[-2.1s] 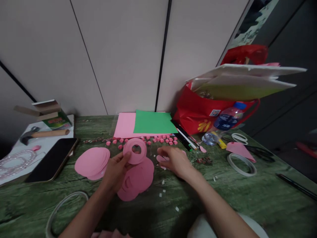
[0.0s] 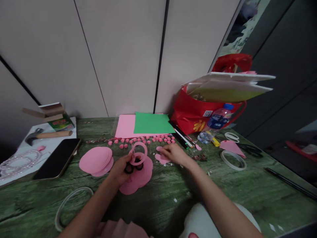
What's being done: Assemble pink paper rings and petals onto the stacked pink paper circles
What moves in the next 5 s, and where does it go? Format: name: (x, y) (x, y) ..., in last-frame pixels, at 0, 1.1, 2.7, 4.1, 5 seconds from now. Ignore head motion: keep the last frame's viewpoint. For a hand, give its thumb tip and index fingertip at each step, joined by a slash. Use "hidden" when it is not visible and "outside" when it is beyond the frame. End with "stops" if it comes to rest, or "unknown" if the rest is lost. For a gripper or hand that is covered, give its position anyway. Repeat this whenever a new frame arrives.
pink paper spiral: (139, 153) (138, 153) (157, 172) (136, 167) (140, 167)
small black-handled scissors: (134, 167) (134, 166) hidden (176, 161) (176, 161)
bunch of small pink paper discs: (162, 159) hidden (189, 165) stops
small pink paper disc: (159, 149) (180, 152) stops
left hand: (134, 155)/(137, 154) (132, 153)/(135, 156) (153, 162)/(153, 172) (137, 153)/(139, 156) (142, 155)/(142, 156)

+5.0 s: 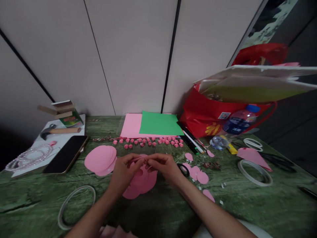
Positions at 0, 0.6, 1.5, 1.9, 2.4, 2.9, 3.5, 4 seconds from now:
thin rolling stick: hidden hidden hidden (140, 136) (143, 154) (145, 158) stops
left hand: (145, 160)/(145, 160) (143, 161)/(143, 166) (140, 162)/(142, 165) (140, 163)/(141, 166) (141, 156)/(142, 159) stops
right hand: (150, 162)/(146, 160) (151, 153)/(145, 148) (146, 149)/(139, 140) (146, 145)/(138, 136) (144, 151)/(143, 151) (146, 164)/(145, 158) (148, 156)/(146, 157) (149, 157)/(144, 156)

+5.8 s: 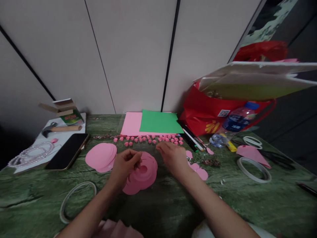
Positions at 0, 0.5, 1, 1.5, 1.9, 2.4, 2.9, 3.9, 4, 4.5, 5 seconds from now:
left hand: (143, 153)/(141, 159) (147, 155)/(145, 160) (148, 157)/(147, 161) (148, 156)/(146, 161) (148, 156)/(146, 160) (148, 157)/(148, 160) (147, 156)/(146, 160) (148, 158)/(148, 162) (149, 158)/(149, 164) (149, 159)/(151, 164) (150, 160)/(151, 167)
right hand: (159, 148)/(158, 151) (150, 158)/(151, 160) (150, 158)/(151, 152) (148, 157)/(150, 153) (149, 155)/(151, 151) (149, 156)/(152, 150) (149, 157)/(149, 150) (148, 160)/(152, 152) (148, 161)/(152, 154) (147, 163)/(154, 156) (146, 168)/(153, 159)

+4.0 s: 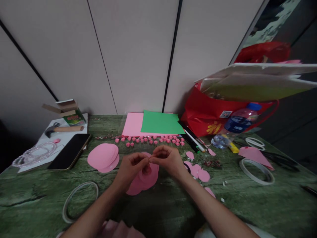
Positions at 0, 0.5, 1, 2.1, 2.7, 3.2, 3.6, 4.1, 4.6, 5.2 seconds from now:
pink paper spiral: (147, 171) (147, 170) (148, 171) (146, 180) (148, 174) (151, 174) (153, 173) (151, 164) stops
left hand: (151, 158)/(150, 164) (151, 159)/(153, 165) (152, 160)/(153, 168) (150, 157)/(147, 168) (148, 157)/(150, 167) (152, 165)/(156, 161) (152, 171)/(157, 163) (149, 158)/(151, 153) (149, 156)/(152, 160) (146, 154)/(148, 157)
right hand: (150, 162)/(154, 154) (149, 163)/(156, 157) (148, 168)/(155, 159) (149, 158)/(151, 162) (148, 160)/(148, 157) (150, 158)/(147, 158) (150, 161)/(146, 158) (155, 151)/(157, 151) (157, 149)/(162, 150) (159, 147)/(159, 144)

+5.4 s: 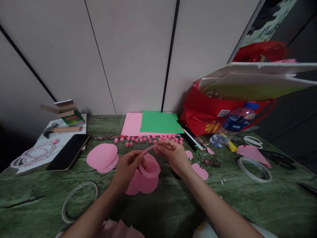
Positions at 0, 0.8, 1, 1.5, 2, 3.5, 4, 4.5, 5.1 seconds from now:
right hand: (158, 147)/(158, 144) (156, 149)/(157, 147) (155, 149)/(157, 148) (156, 149)/(156, 146) (155, 150)/(154, 146) (154, 150)/(152, 147) (154, 151)/(153, 149) (154, 152)/(155, 150) (155, 150)/(154, 147)

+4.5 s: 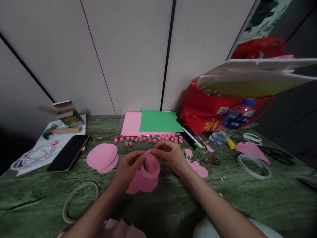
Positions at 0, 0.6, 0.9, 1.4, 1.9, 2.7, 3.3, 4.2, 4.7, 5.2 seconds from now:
left hand: (148, 156)/(150, 159) (146, 156)/(149, 159) (148, 156)/(150, 161) (147, 156)/(149, 158) (142, 151)/(147, 161) (141, 149)/(147, 158) (145, 154)/(146, 160) (146, 155)/(148, 159) stops
right hand: (153, 152)/(155, 150) (155, 150)/(154, 147) (154, 150)/(156, 148) (154, 150)/(154, 146) (154, 149)/(154, 146) (154, 149)/(154, 146) (153, 147)/(151, 143) (153, 150)/(152, 146) stops

